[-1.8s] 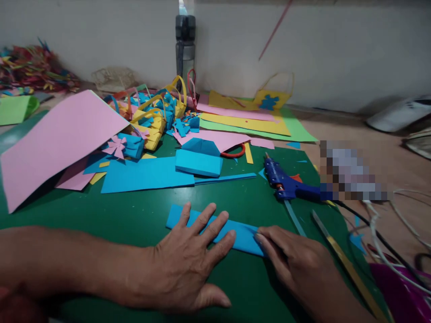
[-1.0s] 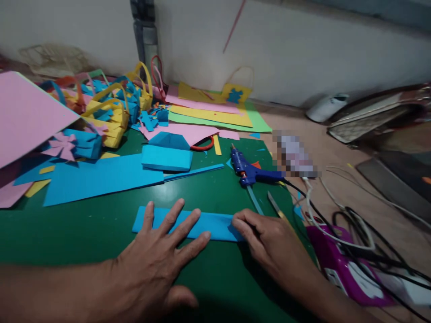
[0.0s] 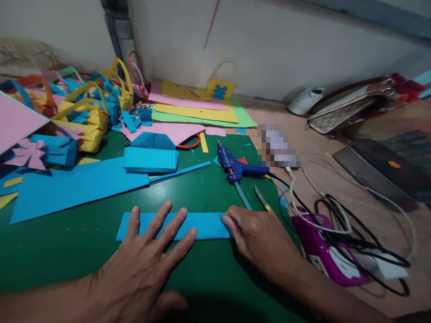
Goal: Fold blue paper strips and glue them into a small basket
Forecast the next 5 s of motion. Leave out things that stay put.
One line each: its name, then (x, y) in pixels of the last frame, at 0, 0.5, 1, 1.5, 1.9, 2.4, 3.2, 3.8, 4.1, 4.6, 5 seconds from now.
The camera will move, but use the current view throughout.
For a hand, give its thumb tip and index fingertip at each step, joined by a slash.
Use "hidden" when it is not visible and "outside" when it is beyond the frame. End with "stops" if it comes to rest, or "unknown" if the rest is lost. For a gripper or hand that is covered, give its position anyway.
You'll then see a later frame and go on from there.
blue paper strip: (176, 226) (176, 226) (170, 230) (174, 237) (173, 247) (171, 245) (171, 245) (172, 245) (177, 245) (171, 263) (168, 252)
left hand: (180, 295)/(198, 234) (187, 294)/(199, 233) (193, 310)/(199, 234) (192, 307)/(199, 235) (192, 309)/(201, 237) (125, 276)/(134, 223) outside/(200, 239) (194, 304)/(197, 236) (148, 276)/(155, 228) (147, 284)/(154, 234) (126, 280)/(135, 238)
right hand: (225, 213)/(232, 228) (224, 213)/(232, 226) (220, 221)/(211, 213) (218, 257)/(206, 229) (195, 278)/(200, 229) (200, 272)/(206, 227) (217, 263)/(226, 231) (201, 253)/(200, 233) (215, 261)/(222, 237) (184, 277)/(193, 234) (211, 269)/(218, 229)

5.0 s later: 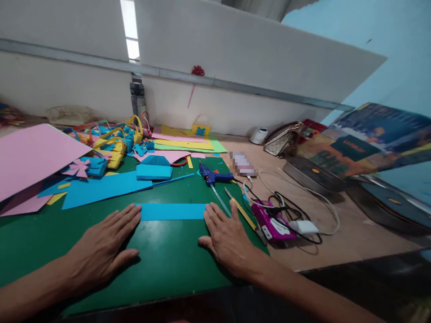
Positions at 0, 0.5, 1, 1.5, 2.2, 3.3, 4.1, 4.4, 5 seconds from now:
blue paper strip: (168, 212) (169, 213) (178, 208) (175, 207) (175, 207) (164, 204) (154, 208) stops
long knife with yellowish handle: (244, 215) (244, 215) (246, 212) (245, 214) (249, 200) (219, 300) (229, 217) (223, 221) (222, 227)
left hand: (136, 251)/(145, 216) (146, 212)/(154, 212) (174, 209)/(176, 216) (179, 197)/(182, 195) (173, 188)/(176, 191) (176, 219)/(186, 208) (159, 220)/(177, 208) (160, 218)/(178, 208) (159, 219)/(176, 213)
right hand: (195, 236)/(201, 214) (194, 233)/(197, 213) (237, 202)/(232, 193) (243, 203)/(232, 194) (244, 197)/(237, 179) (188, 309)/(194, 279) (222, 216)/(213, 209) (216, 217)/(210, 215) (213, 224)/(202, 220)

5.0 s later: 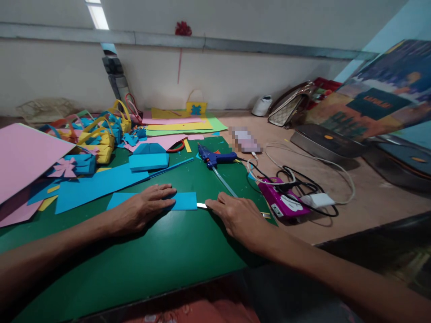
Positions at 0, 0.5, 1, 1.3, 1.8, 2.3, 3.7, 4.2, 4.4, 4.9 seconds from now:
blue paper strip: (154, 200) (155, 199) (159, 198) (161, 196) (161, 198) (162, 198) (161, 197) (169, 193) stops
long knife with yellowish handle: (229, 210) (229, 202) (229, 200) (230, 198) (234, 203) (230, 206) (216, 208) (214, 198) (217, 194) (217, 194)
left hand: (161, 210)/(179, 202) (165, 204)/(179, 197) (174, 198)/(189, 197) (177, 195)/(193, 193) (174, 193)/(193, 192) (173, 192)/(193, 191) (173, 194)/(193, 190) (178, 188)/(194, 181) (181, 184)/(195, 176) (166, 196)/(181, 188)
right hand: (219, 209)/(207, 206) (219, 202)/(209, 202) (221, 200)/(210, 200) (223, 200)/(210, 197) (226, 202)/(211, 200) (219, 204)/(207, 203) (202, 203)/(202, 210) (202, 196)/(203, 201) (205, 193)/(205, 197) (205, 192)/(205, 198)

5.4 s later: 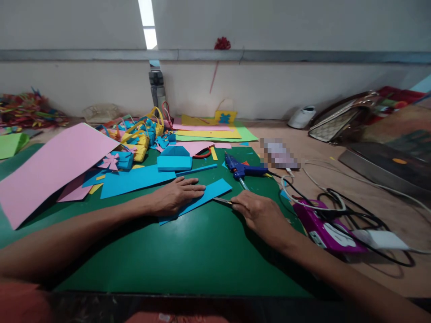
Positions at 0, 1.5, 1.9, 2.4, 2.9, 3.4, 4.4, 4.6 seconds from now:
long knife with yellowish handle: (245, 208) (264, 203) (263, 203) (256, 205) (238, 205) (234, 202) (235, 205) (228, 203)
right hand: (234, 203)/(232, 207) (258, 199)/(255, 202) (256, 198)/(253, 201) (243, 199)/(242, 203) (223, 202)/(222, 204) (221, 200)/(218, 203) (221, 202)/(217, 207) (217, 202)/(214, 206)

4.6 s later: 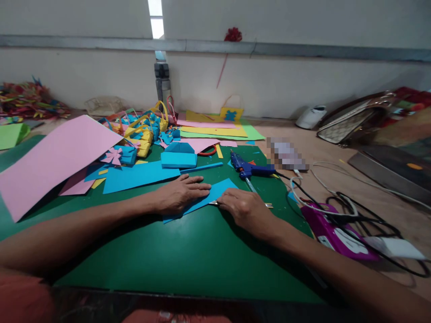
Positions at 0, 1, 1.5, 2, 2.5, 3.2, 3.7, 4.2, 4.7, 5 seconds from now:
long knife with yellowish handle: (234, 204) (230, 212) (221, 212) (210, 214) (203, 219) (260, 201) (277, 202) hidden hidden hidden
left hand: (195, 198)/(212, 195) (194, 199)/(211, 195) (194, 199)/(211, 195) (195, 200)/(210, 194) (194, 203)/(209, 194) (201, 205)/(208, 194) (195, 197)/(200, 200) (191, 182)/(200, 179) (192, 179)/(198, 175) (195, 187)/(201, 177)
right hand: (223, 202)/(219, 206) (215, 208)/(211, 212) (206, 210)/(203, 215) (197, 213)/(194, 218) (188, 218)/(187, 224) (254, 200)/(246, 198) (260, 191)/(259, 193) (229, 190)/(222, 186) (231, 188)/(228, 187) (231, 190)/(227, 183)

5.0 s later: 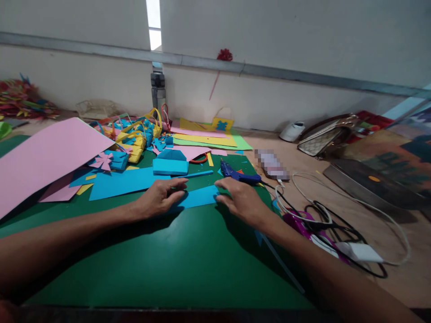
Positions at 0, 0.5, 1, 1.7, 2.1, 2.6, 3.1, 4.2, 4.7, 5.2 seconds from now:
blue paper strip: (185, 199) (185, 200) (189, 196) (198, 185) (196, 203) (199, 218) (186, 215) (184, 221) (185, 219) (184, 217)
left hand: (184, 194)/(190, 184) (186, 212)/(193, 205) (185, 205)/(191, 193) (189, 205)/(188, 193) (194, 209)/(207, 192) (191, 217)/(201, 208) (155, 205)/(175, 202) (179, 233)/(184, 237) (180, 228)/(184, 234) (178, 216)/(175, 229)
right hand: (218, 197)/(214, 190) (216, 208)/(215, 210) (225, 199)/(223, 203) (247, 192)/(243, 198) (236, 211)/(230, 218) (216, 220)/(215, 213) (221, 229)/(215, 225) (220, 219)/(215, 228) (211, 219)/(211, 223) (215, 214)/(217, 226)

